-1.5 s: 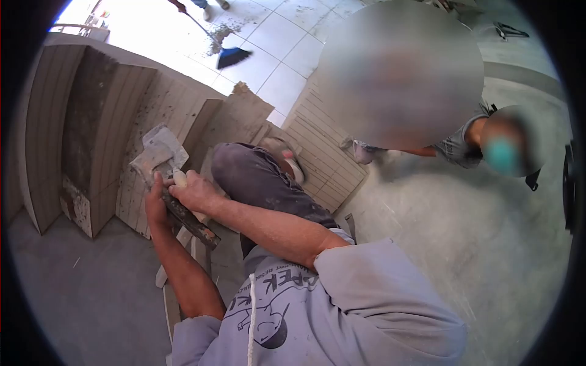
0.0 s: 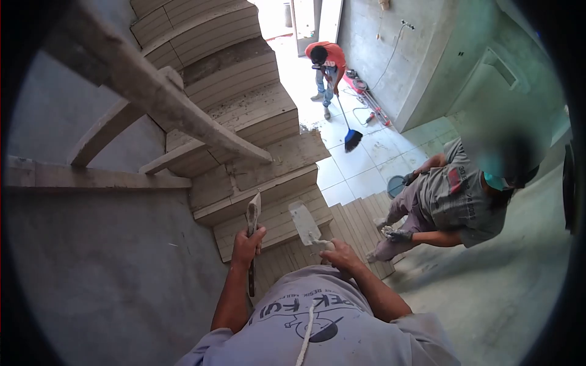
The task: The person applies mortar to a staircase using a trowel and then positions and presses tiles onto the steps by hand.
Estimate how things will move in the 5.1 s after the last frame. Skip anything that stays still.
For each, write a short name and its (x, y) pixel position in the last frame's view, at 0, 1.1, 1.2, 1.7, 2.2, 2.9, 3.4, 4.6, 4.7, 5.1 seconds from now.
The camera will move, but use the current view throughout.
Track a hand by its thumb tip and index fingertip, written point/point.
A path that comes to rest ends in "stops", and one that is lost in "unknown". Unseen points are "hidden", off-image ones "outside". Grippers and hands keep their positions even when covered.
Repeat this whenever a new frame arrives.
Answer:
metal trowel: (314, 238) (219, 257) (216, 264) (199, 282) (185, 288) (186, 280) (193, 278) (269, 237) (284, 219) (361, 162)
hatchet with dark handle: (252, 233) (186, 275) (187, 280) (172, 303) (169, 302) (169, 304) (169, 303) (222, 272) (238, 252) (298, 165)
left hand: (263, 230)/(262, 235) (189, 268)/(190, 272) (188, 271)/(190, 275) (171, 295)/(175, 296) (167, 294)/(172, 296) (167, 296)/(172, 298) (170, 298)/(174, 299) (231, 278)/(229, 278) (248, 261)/(245, 262) (309, 170)/(304, 175)
right hand: (321, 255)/(329, 253) (229, 279)/(239, 271) (225, 285)/(235, 274) (210, 306)/(221, 295) (199, 312)/(210, 297) (197, 307)/(210, 294) (202, 303)/(216, 292) (271, 259)/(278, 257) (288, 242)/(294, 240) (364, 175)/(366, 176)

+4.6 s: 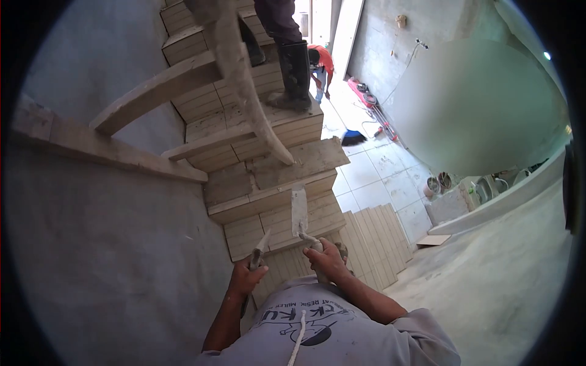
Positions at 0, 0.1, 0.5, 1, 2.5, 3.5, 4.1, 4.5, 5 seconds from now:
metal trowel: (303, 231) (318, 215) (383, 172) (367, 130) (243, 48) (228, 57) stops
hatchet with dark handle: (255, 261) (273, 242) (336, 168) (309, 119) (233, 72) (210, 75) (206, 74) (206, 80) (206, 80)
left hand: (265, 267)/(261, 268) (283, 251)/(278, 252) (345, 173)/(340, 178) (318, 119)/(317, 124) (241, 64)/(242, 71) (214, 70)/(217, 74) (210, 69)/(211, 74) (209, 76)/(211, 81) (207, 75)/(211, 81)
right hand: (305, 250)/(309, 249) (321, 235)/(324, 235) (386, 183)/(386, 185) (368, 139)/(370, 142) (243, 45)/(246, 46) (230, 53)/(232, 54) (241, 51)/(238, 50) stops

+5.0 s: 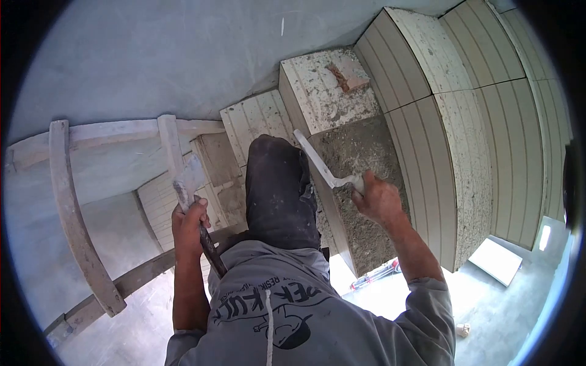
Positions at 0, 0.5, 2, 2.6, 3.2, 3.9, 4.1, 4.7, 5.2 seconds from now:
metal trowel: (334, 179) (339, 178) (348, 196) (334, 197) (341, 191) (336, 181) (340, 186) (339, 186) (349, 175)
hatchet with dark handle: (190, 201) (182, 204) (208, 196) (215, 195) (227, 184) (226, 180) (226, 179) (221, 192) (226, 188)
left hand: (201, 200)/(201, 202) (191, 196)/(191, 199) (220, 200)/(218, 203) (226, 201)/(223, 205) (239, 193)/(234, 195) (239, 188)/(234, 192) (239, 189)/(233, 192) (234, 200)/(230, 201) (238, 198)/(234, 200)
right hand: (356, 194)/(368, 182) (361, 191)/(371, 177) (344, 224)/(348, 227) (328, 223)/(330, 223) (336, 217)/(339, 222) (333, 210)/(333, 209) (334, 214)/(335, 217) (354, 210)/(367, 195) (373, 190)/(375, 178)

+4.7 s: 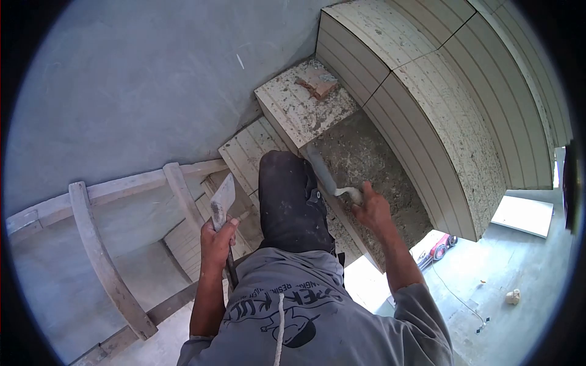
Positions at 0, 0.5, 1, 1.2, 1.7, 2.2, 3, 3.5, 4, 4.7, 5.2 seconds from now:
metal trowel: (334, 188) (341, 174) (346, 176) (336, 175) (365, 156) (358, 159) (351, 168) (359, 151) (355, 157) (368, 155) (355, 165)
hatchet with dark handle: (222, 216) (225, 211) (219, 221) (219, 214) (237, 197) (235, 196) (250, 197) (253, 198) (242, 203) (246, 206) (244, 209)
left hand: (234, 220)/(232, 222) (236, 217)/(234, 221) (232, 225)/(229, 228) (232, 220)/(228, 222) (249, 202)/(246, 204) (247, 203)/(244, 205) (261, 204)/(257, 209) (264, 211)/(259, 210) (254, 211)/(250, 215) (254, 218)/(247, 221) (254, 219)/(251, 221)
right hand: (355, 206)/(364, 188) (368, 182)/(367, 171) (374, 190)/(379, 178) (361, 189)/(365, 175) (387, 172)/(389, 165) (380, 176)/(381, 166) (377, 179)/(379, 168) (381, 172)/(386, 161) (380, 176)/(385, 166) (389, 173)/(393, 163) (362, 187)/(373, 188)

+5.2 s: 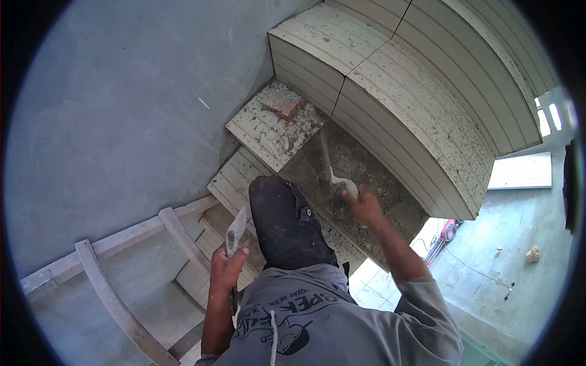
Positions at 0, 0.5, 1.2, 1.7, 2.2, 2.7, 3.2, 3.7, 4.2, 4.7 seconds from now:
metal trowel: (333, 176) (331, 157) (304, 137) (324, 154) (331, 166) (363, 192) (367, 182) (346, 164) (358, 183) (354, 178)
hatchet with dark handle: (233, 242) (233, 238) (231, 240) (240, 236) (234, 234) (233, 232) (233, 230) (234, 229) (231, 237) (241, 228)
right hand: (344, 196)/(357, 194) (331, 179)/(331, 184) (304, 152)/(312, 158) (324, 172)/(331, 178) (329, 181)/(338, 187) (360, 208)/(366, 210) (370, 201)/(385, 200) (351, 184)/(366, 185) (350, 201)/(365, 206) (358, 193)/(363, 197)

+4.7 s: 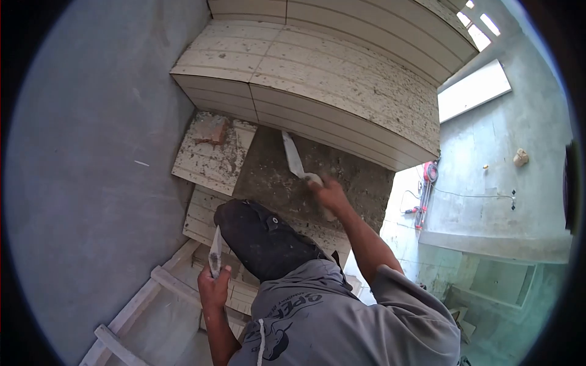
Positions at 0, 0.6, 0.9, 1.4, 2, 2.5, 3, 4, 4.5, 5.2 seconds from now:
metal trowel: (300, 170) (346, 193) (339, 188) (375, 202) (405, 214) (259, 195) (320, 213) (308, 211) (296, 213) (282, 213)
hatchet with dark handle: (215, 261) (217, 270) (216, 261) (224, 264) (224, 265) (215, 277) (207, 289) (199, 283) (204, 281) (196, 279)
left hand: (226, 269)/(224, 273) (228, 278)/(225, 282) (229, 268)/(226, 271) (235, 273)/(231, 276) (235, 273)/(230, 274) (226, 284)/(224, 286) (215, 287)/(211, 288) (212, 287)/(207, 288) (216, 287)/(213, 287) (208, 282)/(206, 283)
right hand: (309, 183)/(317, 184) (351, 211)/(357, 211) (347, 201)/(352, 202) (381, 214)/(382, 218) (405, 227)/(403, 232) (268, 204)/(271, 211) (328, 228)/(335, 229) (313, 229)/(320, 228) (305, 230)/(311, 228) (292, 232)/(305, 227)

